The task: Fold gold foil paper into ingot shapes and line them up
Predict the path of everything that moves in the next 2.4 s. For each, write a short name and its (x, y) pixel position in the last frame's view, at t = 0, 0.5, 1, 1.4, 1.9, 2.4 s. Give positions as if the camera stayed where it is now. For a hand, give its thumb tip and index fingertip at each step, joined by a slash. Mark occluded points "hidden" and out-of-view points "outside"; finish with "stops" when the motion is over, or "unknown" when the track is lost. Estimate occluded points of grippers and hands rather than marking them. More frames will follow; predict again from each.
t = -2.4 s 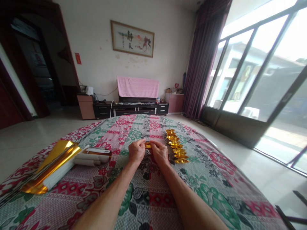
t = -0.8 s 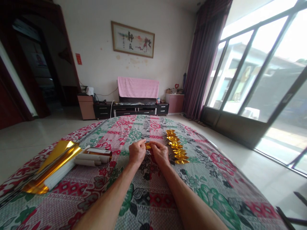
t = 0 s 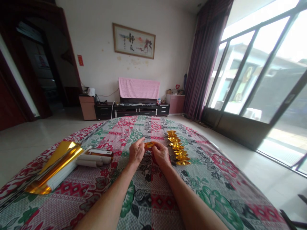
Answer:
left hand: (142, 142)/(145, 137) (146, 146)/(146, 138) (145, 146)/(146, 140) (145, 143)/(146, 145) (144, 142)/(145, 145) (144, 142)/(144, 143)

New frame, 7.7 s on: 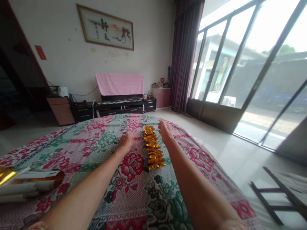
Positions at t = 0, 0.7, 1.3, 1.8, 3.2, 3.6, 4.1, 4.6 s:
white-backed gold foil sheet: hidden hidden hidden (61, 183) (77, 163) (92, 147) (86, 154) (83, 153)
white-backed gold foil sheet: hidden hidden hidden hidden hidden hidden (66, 154) (50, 156)
left hand: (132, 141)/(135, 140) (106, 170)/(109, 174) (71, 164)/(81, 155) (35, 172)/(48, 159) (37, 170)/(49, 158) (44, 166)/(57, 155) (65, 160)/(67, 150) (30, 157)/(37, 152)
right hand: (161, 121)/(158, 123) (113, 157)/(109, 154) (90, 165)/(90, 161) (49, 194)/(52, 184) (92, 156)/(95, 155) (97, 152)/(101, 150) (83, 158)/(91, 155) (83, 158)/(90, 156)

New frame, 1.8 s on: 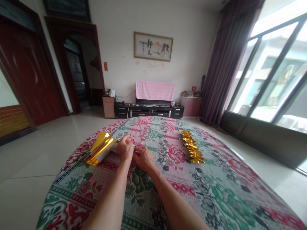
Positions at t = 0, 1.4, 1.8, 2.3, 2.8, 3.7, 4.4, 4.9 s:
white-backed gold foil sheet: (137, 151) (146, 142) (153, 135) (151, 138) stops
white-backed gold foil sheet: hidden hidden hidden (143, 134) (135, 133) (133, 147) (132, 133) (133, 137)
left hand: (128, 140)/(130, 135) (128, 139)/(131, 135) (133, 138)/(136, 134) (143, 138)/(141, 133) (129, 131)/(128, 130) (128, 136)/(128, 141) (132, 136)/(134, 134) (129, 135)/(132, 132)
right hand: (133, 154)/(132, 150) (155, 140)/(154, 140) (158, 138)/(158, 138) (151, 140)/(152, 140) (152, 139)/(152, 140) (154, 139)/(154, 139) stops

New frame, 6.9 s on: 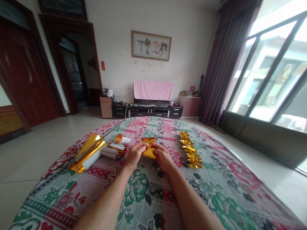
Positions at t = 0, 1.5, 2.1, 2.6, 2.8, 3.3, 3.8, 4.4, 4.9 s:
left hand: (145, 147)/(148, 145) (143, 142)/(143, 145) (142, 143)/(142, 143) (141, 144)/(141, 144) (141, 144)/(142, 143) (144, 147)/(146, 141) (146, 145)/(146, 140) (147, 148)/(148, 145) (147, 147)/(147, 144)
right hand: (153, 150)/(152, 144) (154, 145)/(151, 144) (154, 147)/(153, 139) (150, 151)/(149, 141) (150, 150)/(148, 146) (156, 143)/(153, 145) (153, 145)/(152, 147) (152, 146)/(152, 147) (151, 148)/(152, 147)

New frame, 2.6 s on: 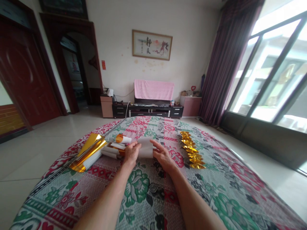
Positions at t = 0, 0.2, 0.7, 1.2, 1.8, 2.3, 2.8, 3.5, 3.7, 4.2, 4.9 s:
left hand: (142, 144)/(142, 144) (142, 144)/(143, 143) (145, 147)/(147, 140) (147, 145)/(147, 140) (148, 147)/(149, 145) (148, 147)/(148, 144) (150, 146)/(146, 139) (148, 146)/(148, 145) stops
right hand: (151, 151)/(150, 140) (152, 150)/(149, 145) (158, 143)/(155, 145) (155, 144)/(153, 147) (154, 146)/(153, 147) (152, 148)/(153, 147) (155, 146)/(156, 140) (154, 146)/(154, 141) (154, 146)/(153, 142) (156, 145)/(153, 147) (157, 145)/(155, 148)

